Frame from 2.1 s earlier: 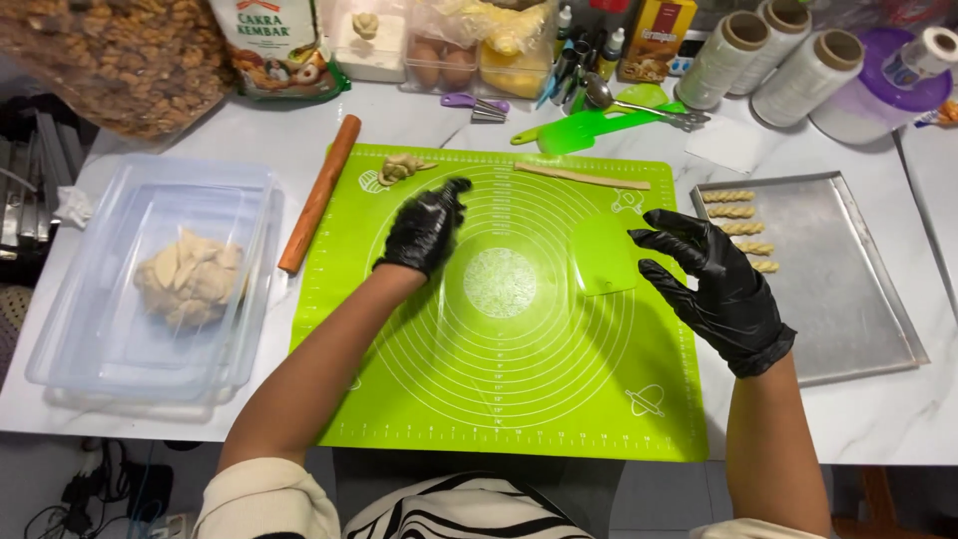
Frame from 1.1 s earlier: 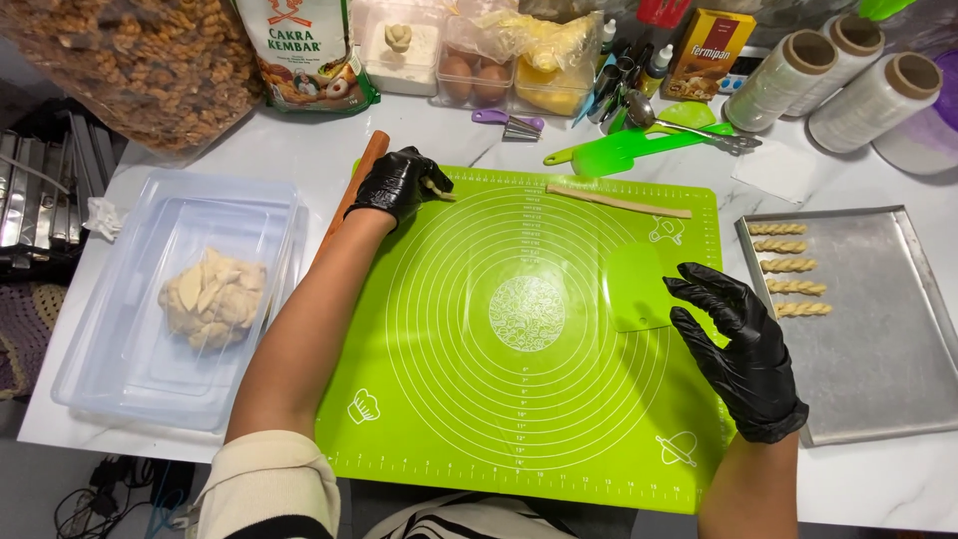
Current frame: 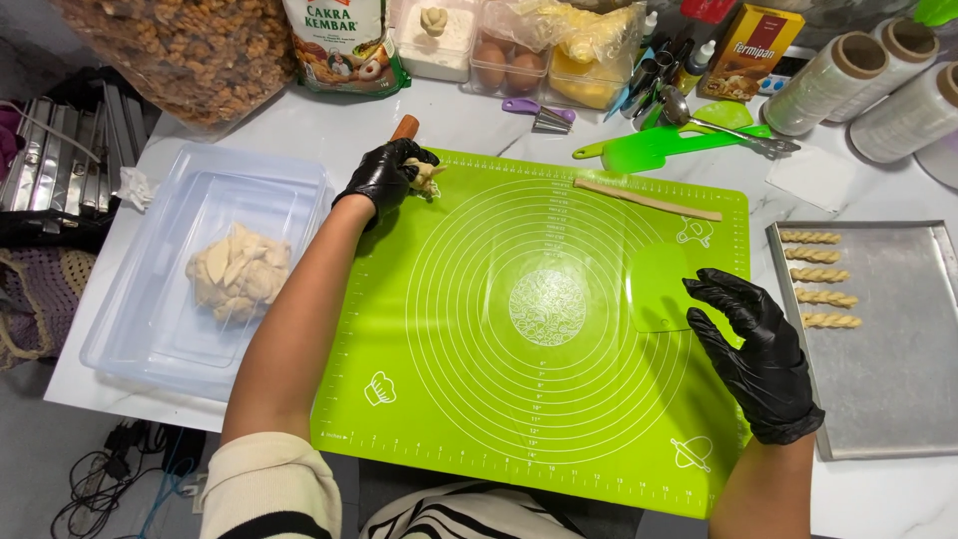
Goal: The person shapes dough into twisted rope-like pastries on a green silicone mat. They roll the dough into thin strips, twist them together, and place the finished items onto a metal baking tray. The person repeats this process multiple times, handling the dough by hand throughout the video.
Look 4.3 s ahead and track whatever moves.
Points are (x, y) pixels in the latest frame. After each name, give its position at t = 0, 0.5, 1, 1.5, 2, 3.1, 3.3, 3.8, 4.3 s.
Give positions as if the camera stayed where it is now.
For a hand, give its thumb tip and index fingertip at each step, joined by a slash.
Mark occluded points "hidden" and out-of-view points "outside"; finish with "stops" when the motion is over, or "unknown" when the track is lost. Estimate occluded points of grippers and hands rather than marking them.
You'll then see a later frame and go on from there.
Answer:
small lump of dough scraps: (422, 178) (512, 280) (543, 330) (552, 328) (548, 320) (554, 316) (549, 322) (550, 316) (563, 311)
left hand: (417, 175)/(430, 162) (502, 276)/(517, 232) (535, 338)/(543, 298) (540, 330)/(539, 313) (514, 306)/(512, 307) (531, 323)/(540, 295) (526, 322)/(533, 307) (470, 275)/(455, 269) (377, 249)/(337, 224)
right hand: (696, 317)/(690, 283) (583, 348)/(611, 268) (549, 329)/(550, 283) (529, 343)/(546, 304) (544, 337)/(566, 282) (566, 330)/(567, 305) (538, 356)/(563, 308) (574, 327)/(573, 303) (554, 330)/(564, 303)

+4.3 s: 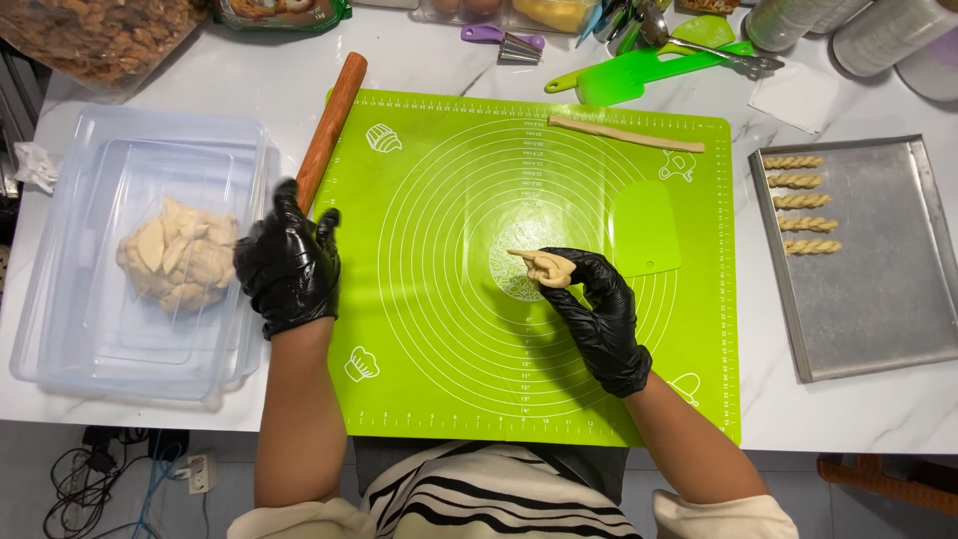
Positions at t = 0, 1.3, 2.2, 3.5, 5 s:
small lump of dough scraps: (548, 268) (427, 195) (369, 134) stops
long dough strip: (626, 135) (626, 135) (642, 140) (606, 239) (533, 252)
left hand: (335, 216)/(285, 191) (448, 221)/(438, 188) (564, 134)/(563, 111) (587, 188)/(584, 168) (423, 258)/(420, 254)
right hand: (538, 288)/(548, 258) (581, 261)/(560, 245) (762, 196)/(772, 181) (636, 253)/(623, 235) (634, 241)/(639, 231)

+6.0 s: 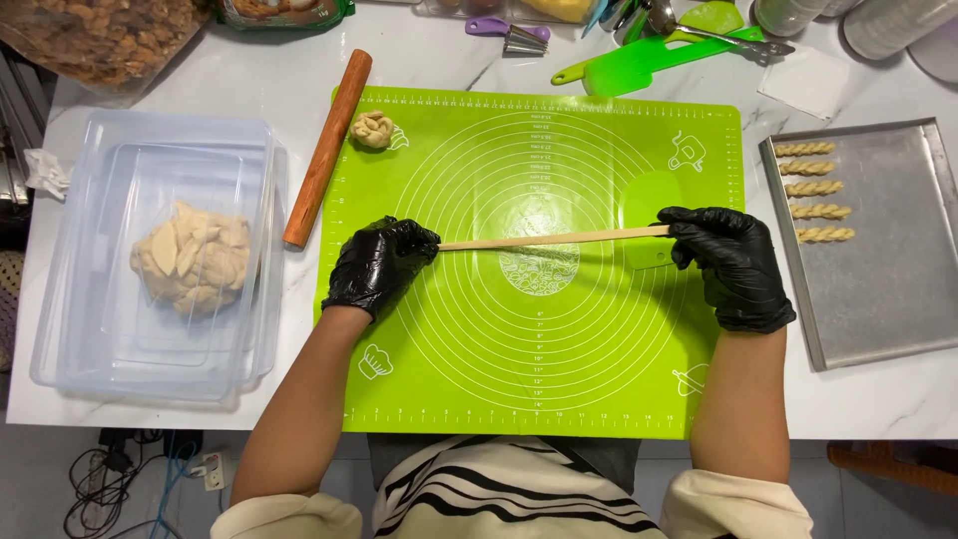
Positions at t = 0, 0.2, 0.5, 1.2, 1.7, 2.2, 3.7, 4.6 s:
green plastic dough scraper: (653, 217) (653, 217) (653, 217) (653, 217) (653, 217) (653, 217) (649, 189) (691, 169)
left hand: (433, 249)/(431, 244) (435, 249)/(431, 245) (436, 248)/(429, 245) (434, 251)/(433, 246) (438, 248)/(435, 230) (455, 254)/(461, 231) (450, 249)/(453, 238) (448, 235)/(446, 195)
right hand: (666, 224)/(672, 212) (647, 227)/(656, 216) (658, 220)/(664, 210) (659, 221)/(668, 209) (655, 228)/(662, 218) (630, 265)/(685, 188) (641, 246)/(695, 187) (671, 204)/(686, 156)

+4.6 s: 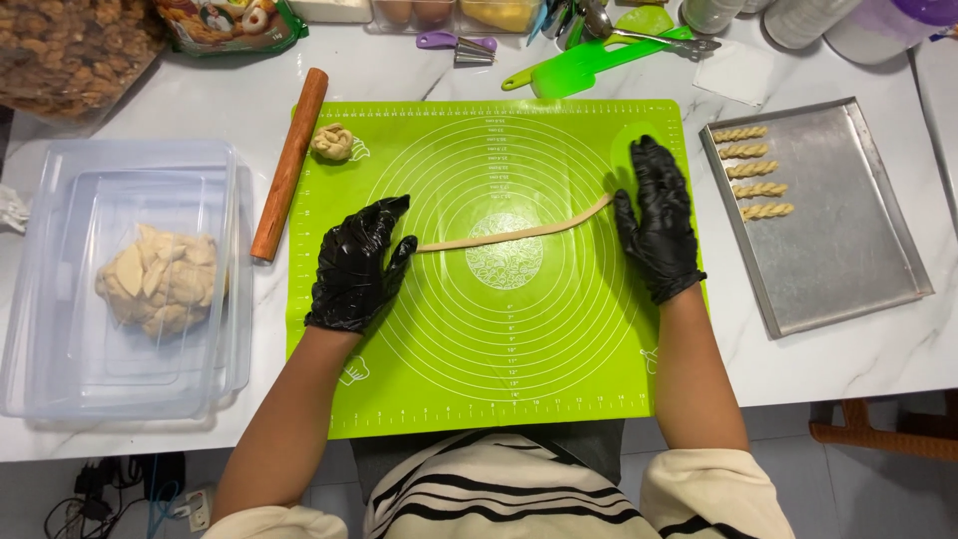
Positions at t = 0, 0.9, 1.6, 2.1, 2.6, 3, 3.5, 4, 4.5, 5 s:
long dough strip: (516, 235) (515, 236) (519, 227) (524, 241) (524, 238) (521, 244) (525, 243) (502, 249) (499, 258) (502, 259)
left hand: (413, 236)/(408, 198) (467, 242)/(460, 188) (461, 197)/(449, 181) (470, 220)/(485, 172) (469, 187)/(476, 161) (486, 200)/(506, 153) (499, 176)/(510, 158) (451, 200)/(456, 181) (451, 312)/(435, 262) (444, 278)/(446, 221)
right hand: (621, 192)/(629, 145) (556, 319)/(572, 253) (591, 270)/(594, 236) (538, 353)/(542, 301) (572, 309)/(577, 264) (522, 347)/(527, 301) (528, 320)/(542, 290) (561, 297)/(565, 284) (564, 277)/(553, 230) (554, 328)/(560, 279)

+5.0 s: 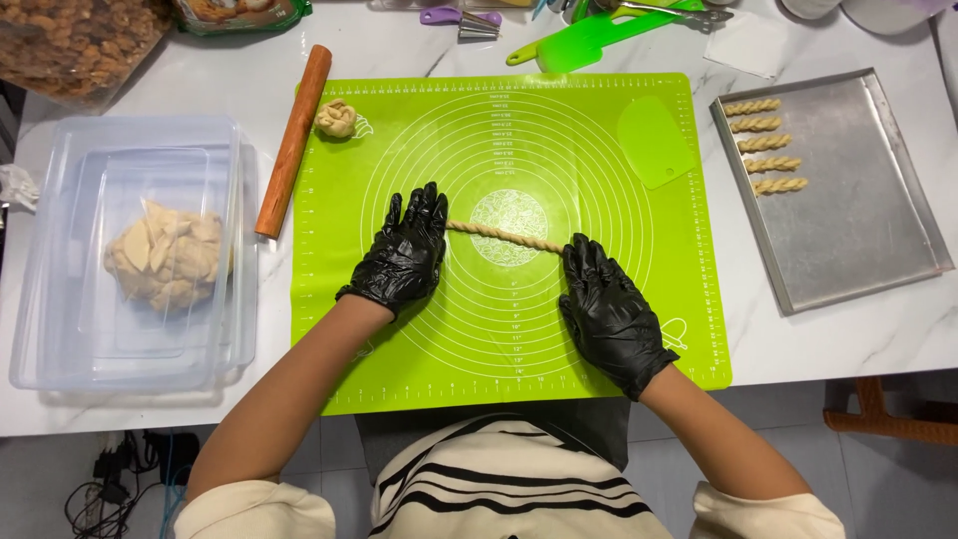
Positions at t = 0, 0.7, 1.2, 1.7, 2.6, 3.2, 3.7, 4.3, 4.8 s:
long dough strip: (504, 235) (506, 236) (504, 240) (504, 239) (490, 208) (501, 210) (510, 211) (488, 200) (504, 192)
left hand: (446, 256)/(448, 197) (451, 254)/(451, 215) (435, 233)/(461, 191) (434, 204)/(444, 184) (473, 191)/(474, 177) (494, 227)/(497, 211) (489, 202)/(490, 199) (475, 191)/(479, 161) (481, 197)/(491, 177)
right hand: (557, 305)/(563, 255) (562, 278)/(547, 237) (551, 324)/(551, 279) (556, 282)/(578, 260) (532, 190)/(525, 177) (489, 228)/(491, 203) (503, 209)/(513, 193) (494, 215)/(508, 203) (529, 197)/(537, 183)

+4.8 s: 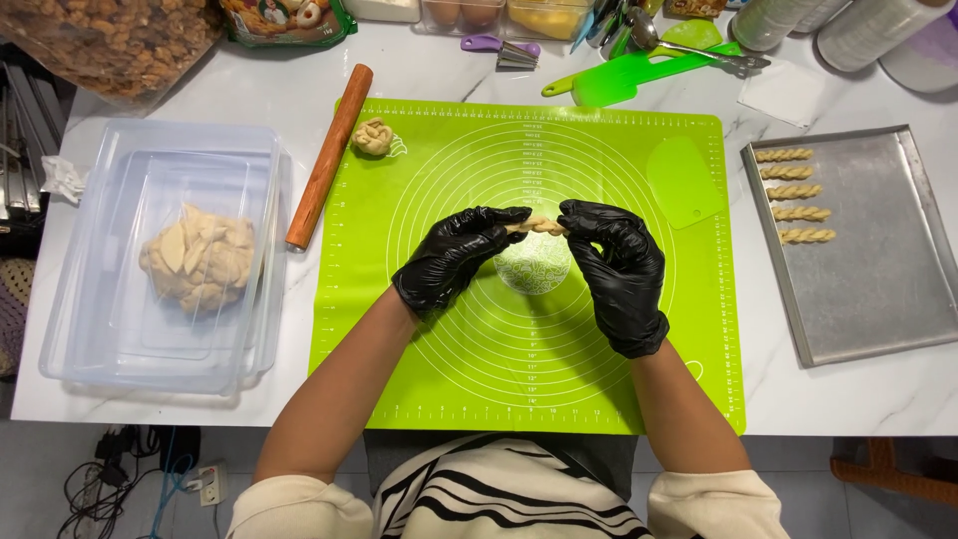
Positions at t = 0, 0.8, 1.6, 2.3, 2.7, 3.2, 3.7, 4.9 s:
long dough strip: (536, 226) (522, 240) (532, 238) (540, 236) (541, 236) (541, 236) (542, 238) (520, 236)
green plastic dough scraper: (683, 181) (683, 181) (683, 181) (678, 172) (679, 174) (675, 180) (591, 208) (548, 211)
left hand: (513, 229)/(524, 209) (498, 240)/(501, 229) (507, 263)/(538, 240) (519, 260)/(554, 234) (518, 263)/(551, 234) (519, 261)/(554, 232) (518, 265)/(549, 238) (502, 239)/(499, 206)
right hand: (560, 232)/(571, 220) (542, 235)/(550, 218) (552, 229)/(551, 220) (644, 214)/(722, 171) (649, 215)/(726, 175) (645, 224)/(713, 175) (587, 234)/(615, 197) (555, 243)/(560, 183)

